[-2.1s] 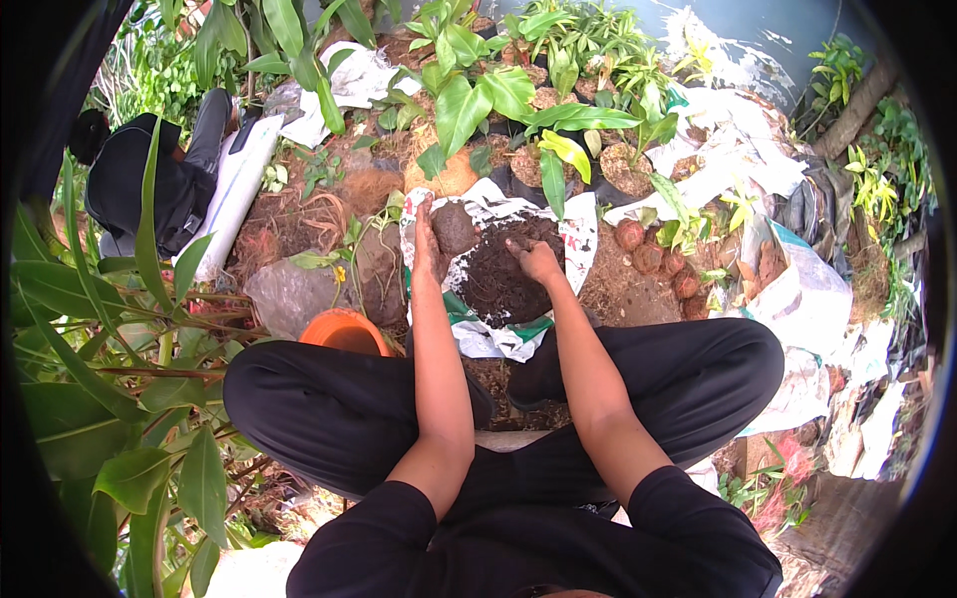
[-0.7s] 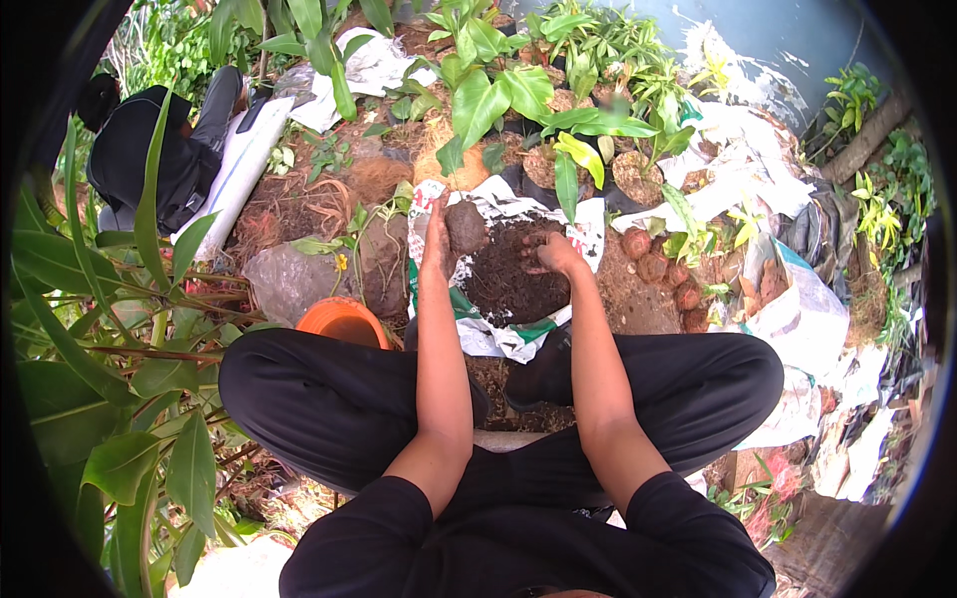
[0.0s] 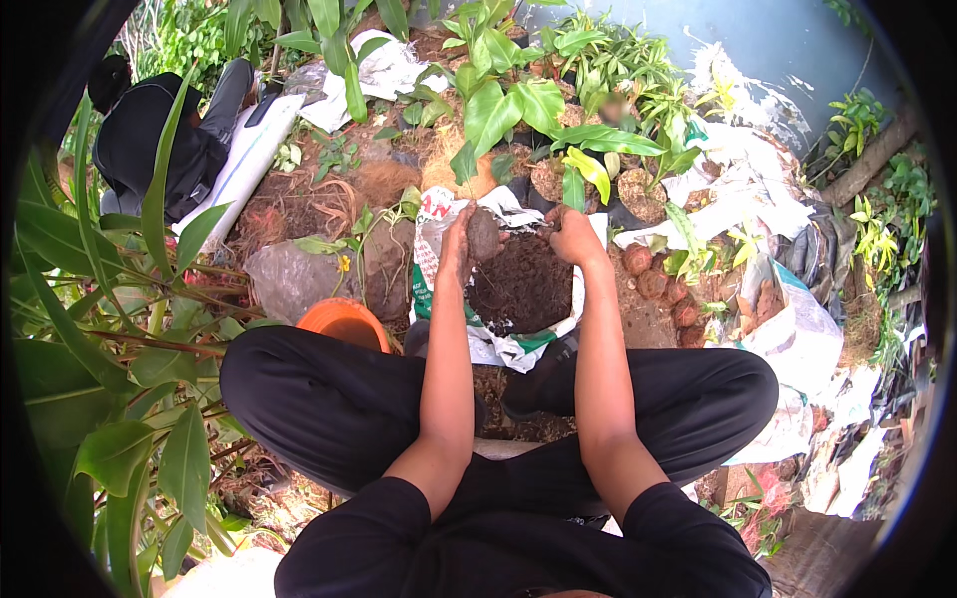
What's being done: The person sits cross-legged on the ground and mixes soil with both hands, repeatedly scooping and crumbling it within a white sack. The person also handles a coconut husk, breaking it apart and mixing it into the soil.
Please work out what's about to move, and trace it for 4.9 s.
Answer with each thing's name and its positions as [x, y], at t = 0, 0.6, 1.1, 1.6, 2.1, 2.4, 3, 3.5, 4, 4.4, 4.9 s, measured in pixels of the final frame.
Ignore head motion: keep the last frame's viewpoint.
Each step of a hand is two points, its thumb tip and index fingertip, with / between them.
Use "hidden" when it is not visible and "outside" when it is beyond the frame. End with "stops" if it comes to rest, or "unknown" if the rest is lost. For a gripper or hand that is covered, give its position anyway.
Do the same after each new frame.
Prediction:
soil ball with seedling: [481, 235] [483, 234] [483, 231] [493, 233] [499, 230] [496, 222] [505, 225] [503, 218] [492, 217] [489, 235] [494, 230]
left hand: [467, 202]/[486, 211] [472, 196]/[486, 200] [466, 198]/[490, 206] [465, 196]/[509, 204] [445, 202]/[489, 199] [453, 201]/[493, 186] [474, 199]/[509, 195] [476, 198]/[515, 189] [448, 205]/[487, 193] [454, 208]/[501, 203] [455, 199]/[500, 192]
right hand: [548, 229]/[553, 220] [490, 227]/[491, 201] [538, 203]/[540, 204] [502, 199]/[509, 194] [509, 200]/[505, 207] [500, 200]/[507, 191] [514, 192]/[507, 208] [487, 214]/[495, 198] [481, 215]/[492, 197] [474, 224]/[479, 223] [483, 219]/[489, 203]

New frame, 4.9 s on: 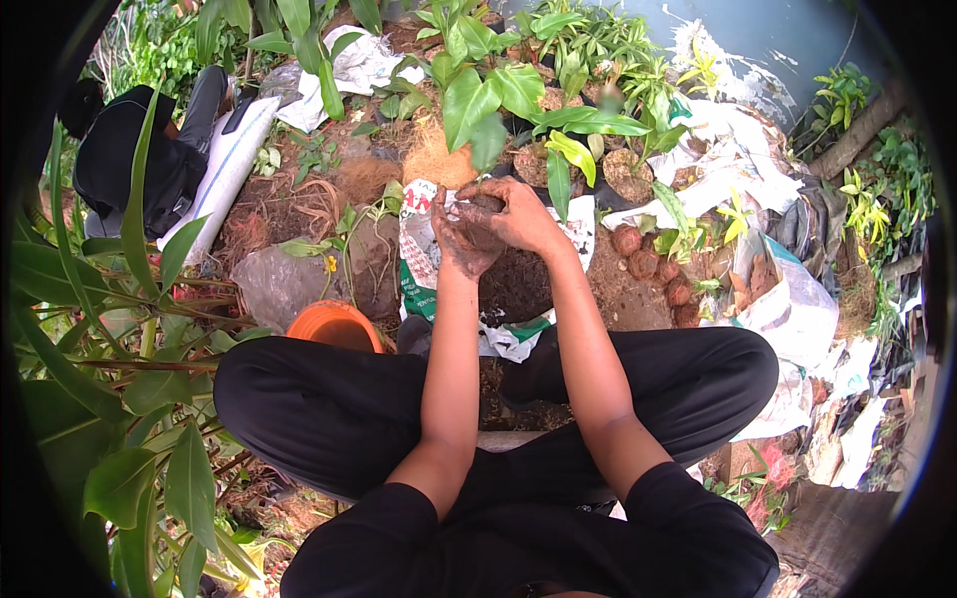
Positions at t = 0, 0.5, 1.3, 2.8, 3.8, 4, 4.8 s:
soil ball with seedling: [478, 220] [482, 223] [491, 220] [489, 224] [507, 266] stops
left hand: [436, 191]/[482, 181] [430, 194]/[485, 180] [447, 200]/[489, 189] [445, 211]/[480, 199] [489, 248]/[500, 257] [497, 258]/[500, 256] [494, 244]/[488, 241]
right hand: [467, 209]/[472, 193] [469, 187]/[474, 198] [478, 196]/[482, 204] [486, 243]/[494, 209] [507, 284]/[518, 250] [507, 283]/[520, 250] [513, 257]/[521, 233]

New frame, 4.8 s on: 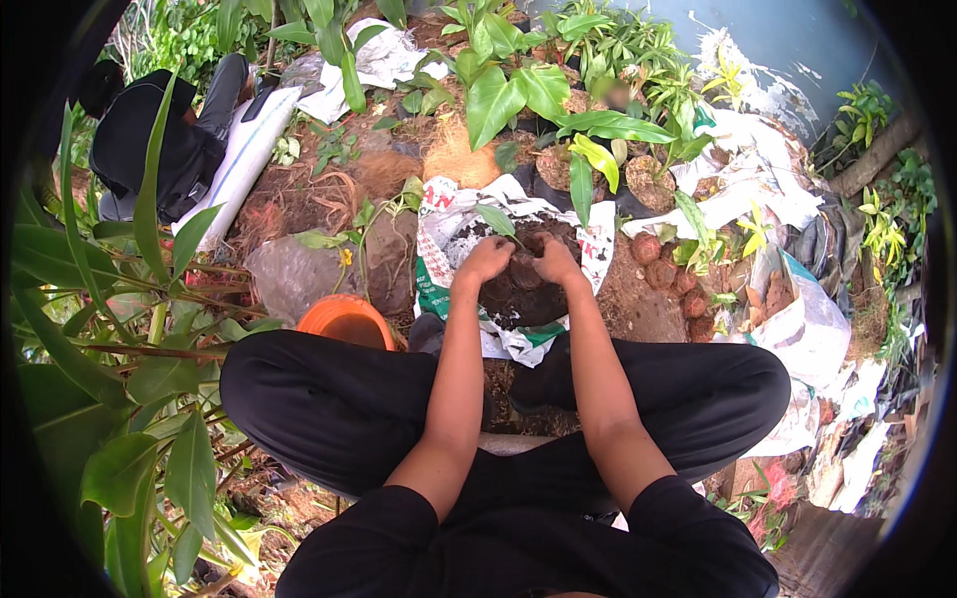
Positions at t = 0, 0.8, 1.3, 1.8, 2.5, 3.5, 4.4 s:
brown coconut fiber clump: [384, 170] [384, 170] [384, 159] [405, 90] [559, 162] [543, 189] [553, 194]
left hand: [510, 246]/[503, 242] [385, 162]/[380, 155] [379, 159]/[368, 147] [399, 64]/[386, 65] [518, 152]/[510, 141] [508, 182]/[512, 178] [515, 192]/[514, 183]
right hand: [528, 259]/[537, 236] [447, 143]/[454, 138] [459, 153]/[459, 148] [442, 94]/[468, 87] [565, 144]/[561, 126] [569, 159]/[571, 149] [564, 167]/[574, 164]

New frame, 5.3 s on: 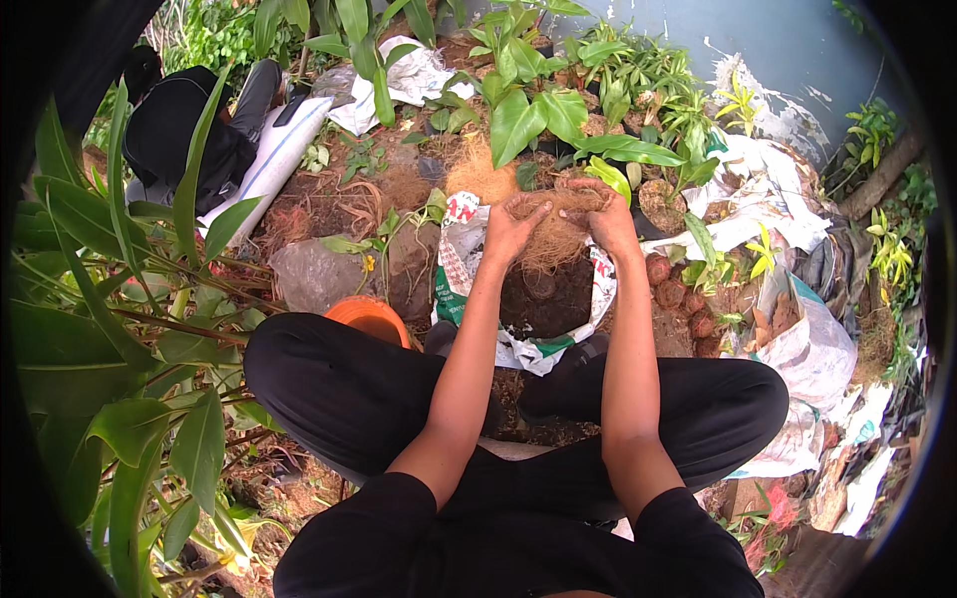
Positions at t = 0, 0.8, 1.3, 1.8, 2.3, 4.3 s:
soil ball with seedling: [538, 281] [538, 281] [538, 281] [538, 281] [538, 281] [553, 177]
brown coconut fiber clump: [555, 227] [552, 215] [551, 222] [552, 217] [557, 217] [508, 205]
left hand: [553, 207]/[544, 203] [534, 192]/[530, 194] [529, 189]/[524, 188] [533, 191]/[523, 187] [539, 203]/[532, 198] [480, 191]/[500, 187]
right hand: [568, 213]/[572, 186] [577, 180]/[587, 169] [558, 196]/[574, 173] [554, 206]/[565, 182] [570, 198]/[581, 176] [532, 190]/[569, 158]

